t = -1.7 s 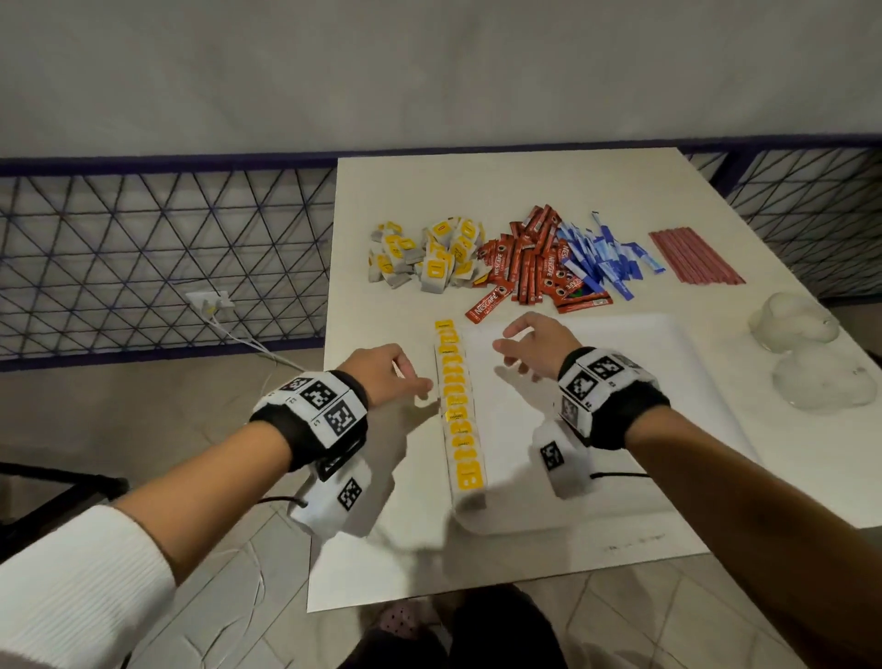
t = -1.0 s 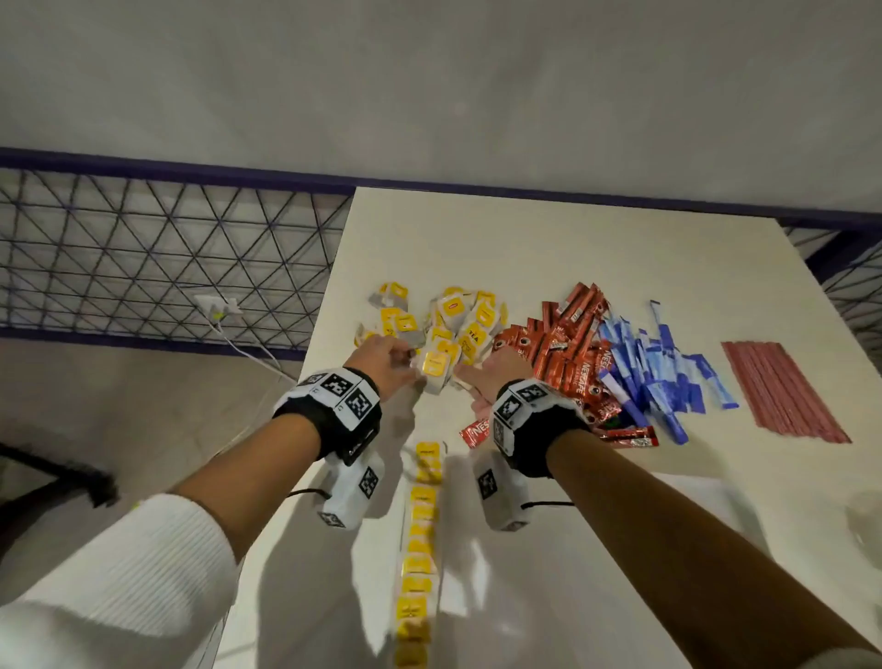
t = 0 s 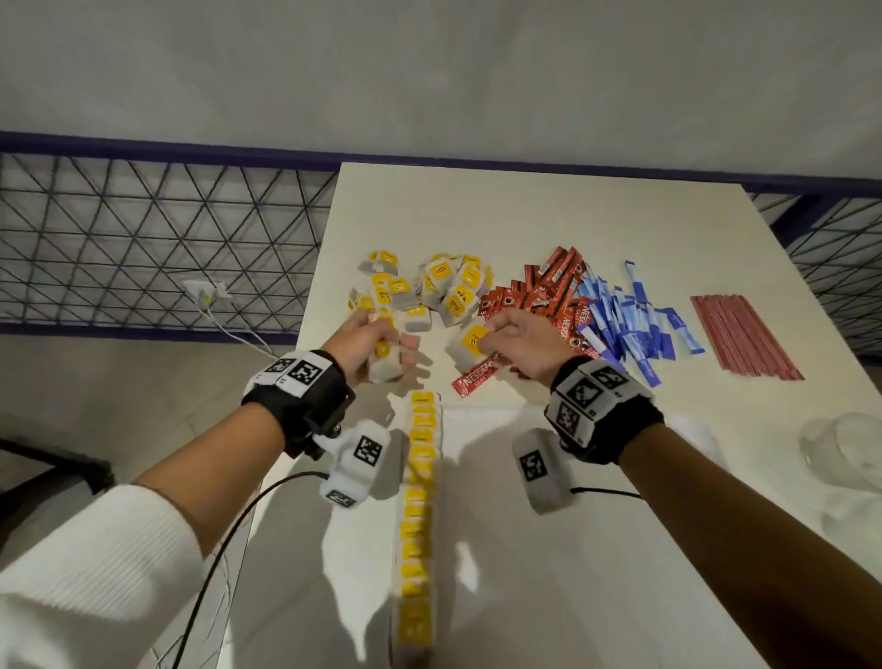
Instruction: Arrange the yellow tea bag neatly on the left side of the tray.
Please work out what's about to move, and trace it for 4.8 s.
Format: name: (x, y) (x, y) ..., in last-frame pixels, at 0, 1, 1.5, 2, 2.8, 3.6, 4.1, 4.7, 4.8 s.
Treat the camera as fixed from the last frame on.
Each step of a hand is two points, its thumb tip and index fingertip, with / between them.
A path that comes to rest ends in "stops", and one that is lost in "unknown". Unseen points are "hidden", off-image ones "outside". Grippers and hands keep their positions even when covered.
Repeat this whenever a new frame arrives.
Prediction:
yellow-tagged tea bag: (469, 346) (420, 657) (418, 642) (419, 637) (416, 649) stops
small bunch of yellow tea bags: (384, 359) (363, 601) (370, 606) (392, 638) (309, 640) (371, 519) (418, 426) (377, 423) (374, 421)
yellow-tagged tea bag: hidden hidden hidden hidden hidden (380, 621) (468, 442) (464, 421) (458, 418)
left hand: (391, 338)/(390, 314) (394, 639)/(380, 634) (404, 618)/(376, 639) outside/(398, 618) (351, 506)/(356, 635) (409, 459)/(412, 484) (450, 432)/(439, 443) (406, 416)/(407, 418) (403, 414)/(405, 416)
right hand: (476, 341)/(484, 335) (419, 640)/(421, 644) (423, 632)/(418, 634) (419, 631)/(419, 607) (325, 625)/(356, 606) (410, 500)/(432, 504) (456, 425)/(468, 419) (462, 408)/(475, 410) (456, 404)/(469, 407)

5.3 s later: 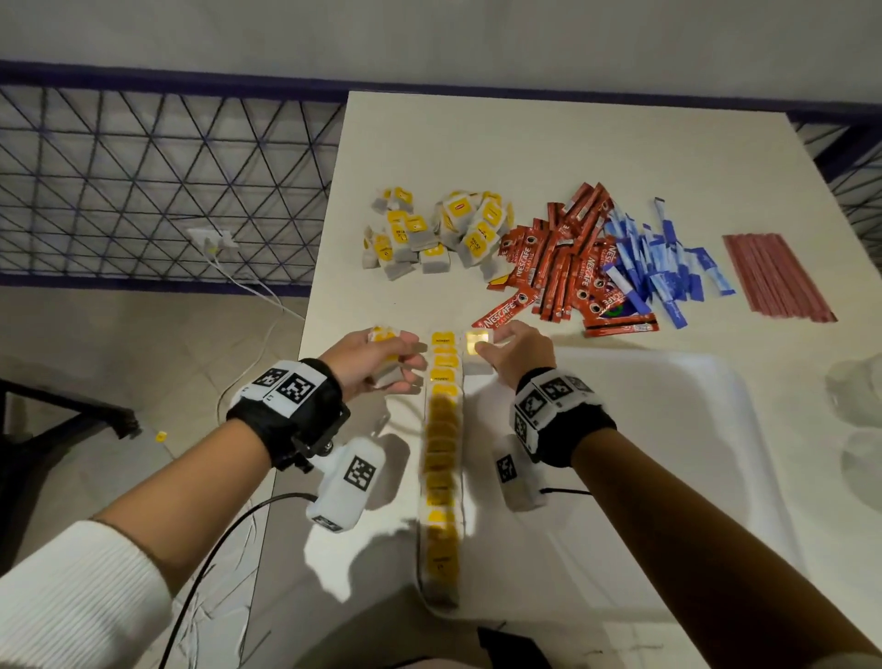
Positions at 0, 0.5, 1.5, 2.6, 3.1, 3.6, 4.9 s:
small bunch of yellow tea bags: (386, 350) (424, 353) (457, 355) (416, 348) (409, 347) (446, 342) (481, 377)
yellow-tagged tea bag: hidden hidden (497, 361) (479, 364) (478, 362) (477, 353) (477, 353)
left hand: (411, 349)/(417, 344) (438, 348)/(459, 341) (486, 354)/(482, 366) (432, 346)/(444, 360) (428, 349)/(425, 348) (457, 342)/(450, 347) (464, 370)/(465, 374)
right hand: (479, 339)/(493, 338) (464, 324)/(465, 317) (498, 341)/(505, 339) (474, 348)/(480, 346) (479, 347)/(488, 346) (473, 332)/(472, 336) (481, 359)/(485, 361)

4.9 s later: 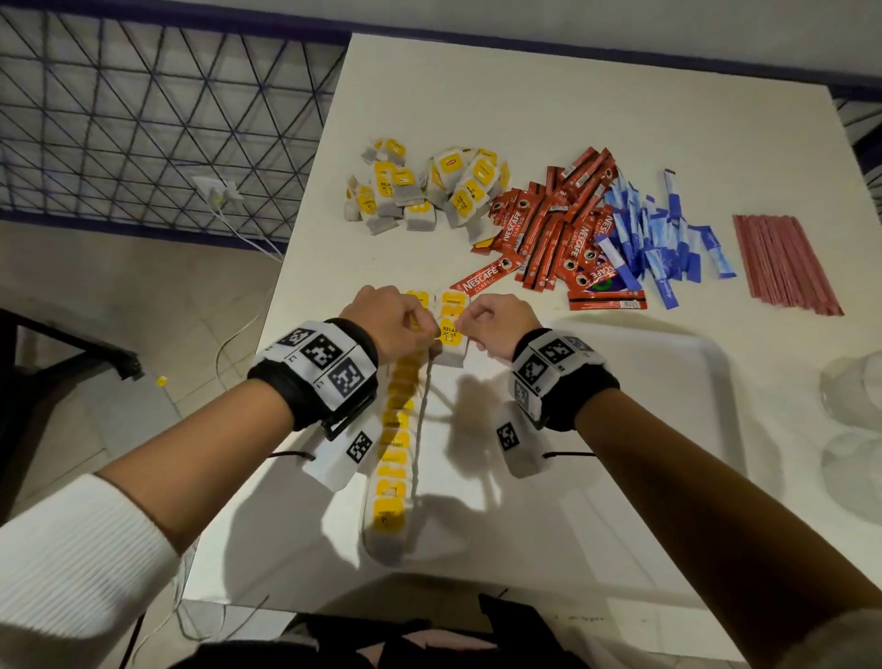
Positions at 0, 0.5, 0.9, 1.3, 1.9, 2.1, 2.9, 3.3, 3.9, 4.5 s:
large bunch of yellow tea bags: (383, 193) (383, 193) (383, 193) (384, 184) (388, 205) (380, 192) (421, 200) (386, 188) (392, 226) (398, 259)
left hand: (431, 330)/(432, 334) (415, 304)/(409, 296) (371, 209)/(358, 204) (391, 174)/(361, 156) (396, 215)/(381, 194) (391, 193)/(376, 177) (410, 182)/(412, 178) (377, 180)/(405, 173) (402, 221)/(407, 214) (394, 246)/(409, 250)
right hand: (454, 322)/(458, 324) (460, 298)/(474, 302) (465, 200)/(478, 192) (437, 198)/(442, 192) (403, 197)/(412, 177) (383, 189)/(406, 175) (428, 222)/(449, 196) (442, 214)/(458, 189) (398, 224)/(424, 194) (422, 247)/(432, 248)

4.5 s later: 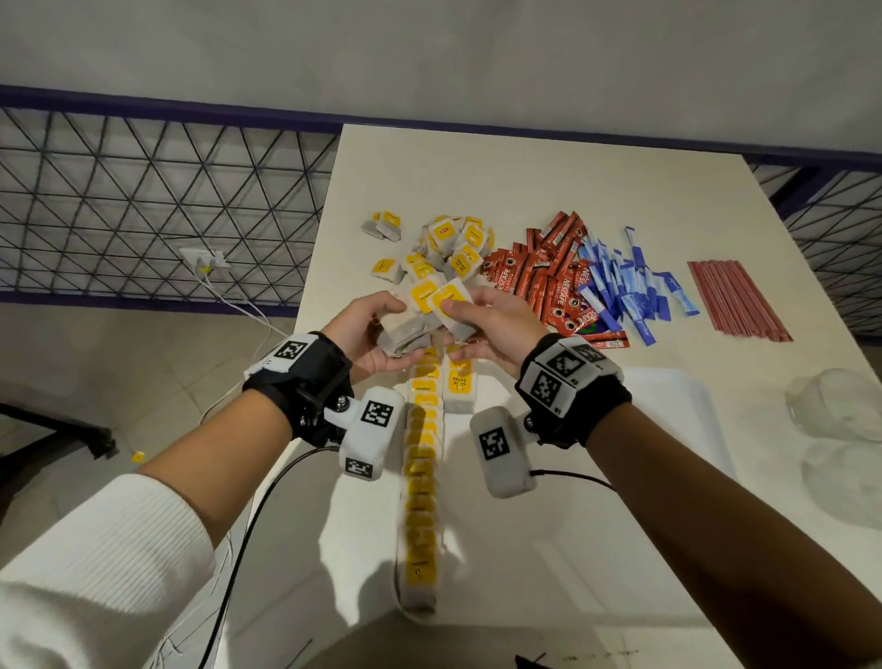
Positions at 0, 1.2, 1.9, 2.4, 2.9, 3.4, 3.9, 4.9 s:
large bunch of yellow tea bags: (413, 317) (396, 373) (410, 411) (369, 390) (369, 385) (388, 378) (400, 383) (378, 400)
yellow-tagged tea bag: (453, 306) (470, 390) (467, 423) (458, 420) (458, 402) (461, 390) stops
yellow-tagged tea bag: hidden hidden hidden hidden hidden hidden (457, 381) (461, 416)
left hand: (409, 306)/(421, 308) (424, 380)/(442, 355) (433, 430)/(446, 404) (391, 399)/(403, 380) (395, 390)/(389, 379) (420, 380)/(411, 369) (457, 370)/(436, 380) (419, 378)/(413, 391)
right hand: (435, 305)/(441, 305) (470, 372)/(468, 365) (473, 398)/(471, 393) (462, 401)/(459, 400) (458, 383)/(455, 380) (454, 356)/(456, 349) (456, 360)/(461, 368) (462, 396)/(468, 400)

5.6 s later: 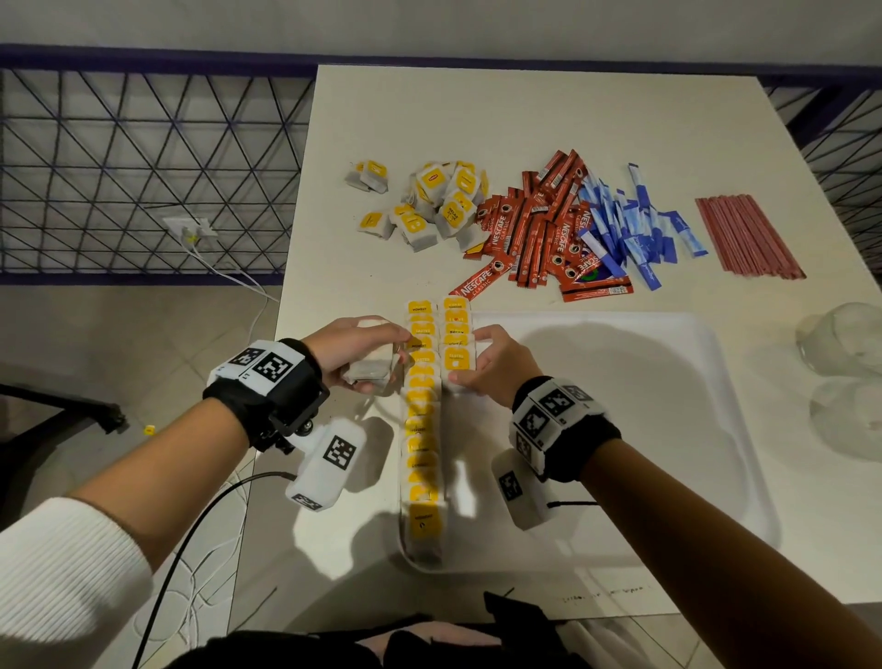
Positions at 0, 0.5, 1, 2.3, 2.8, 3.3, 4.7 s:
large bunch of yellow tea bags: (372, 359) (378, 362) (427, 336) (404, 370) (395, 384) (392, 366) (387, 357)
yellow-tagged tea bag: hidden hidden hidden (461, 357) (464, 403) (459, 378) (457, 375)
left hand: (411, 330)/(412, 340) (413, 326)/(417, 331) (436, 334)/(444, 311) (458, 351)/(451, 352) (457, 379)/(448, 380) (432, 354)/(426, 354) (397, 290)/(416, 340)
right hand: (446, 371)/(468, 336) (451, 361)/(480, 331) (437, 328)/(453, 332) (462, 354)/(462, 331) (468, 390)/(467, 385) (457, 358)/(459, 356) (450, 345)/(490, 355)

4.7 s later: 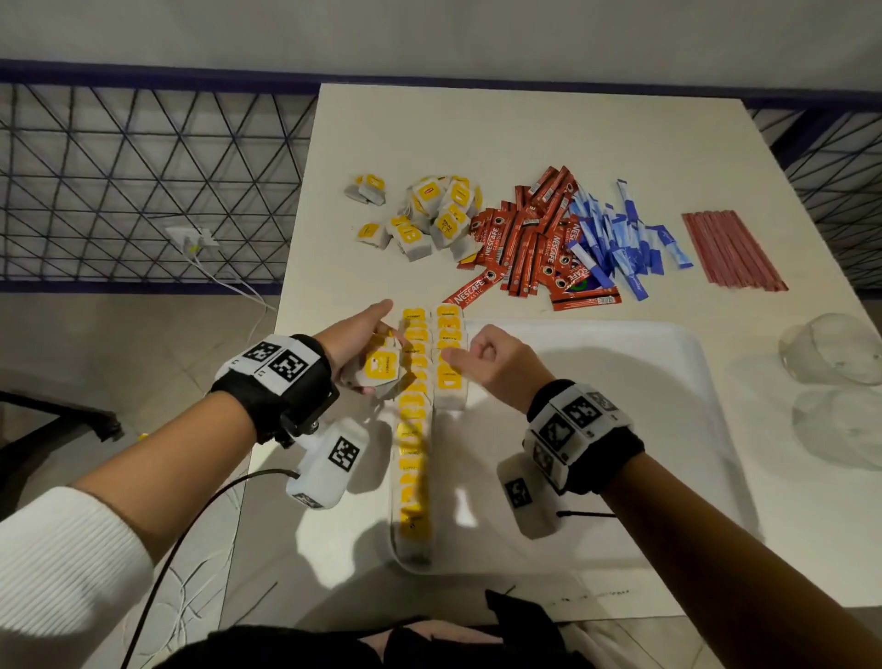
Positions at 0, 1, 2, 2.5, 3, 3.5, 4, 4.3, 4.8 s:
large bunch of yellow tea bags: (380, 361) (340, 371) (408, 458) (391, 430) (396, 410) (418, 368) (418, 370) (424, 387) (422, 412)
yellow-tagged tea bag: hidden (405, 359) (457, 421) (450, 401) (451, 396) (455, 404) (459, 415) hidden hidden
yellow-tagged tea bag: hidden hidden hidden hidden hidden hidden (470, 370) (484, 392) (481, 422)
left hand: (391, 298)/(408, 346) (369, 331)/(353, 345) (459, 448)/(449, 445) (423, 407)/(412, 416) (421, 369)/(431, 385) (428, 381)/(437, 346) (457, 362)/(452, 352) (464, 384)/(463, 382) (465, 407)/(472, 413)
right hand: (441, 350)/(480, 360) (413, 343)/(424, 337) (452, 407)/(463, 402) (446, 384)/(458, 379) (445, 380)/(459, 375) (432, 375)/(446, 375) (461, 375)/(476, 380) (473, 384)/(484, 385) (470, 404)/(474, 401)

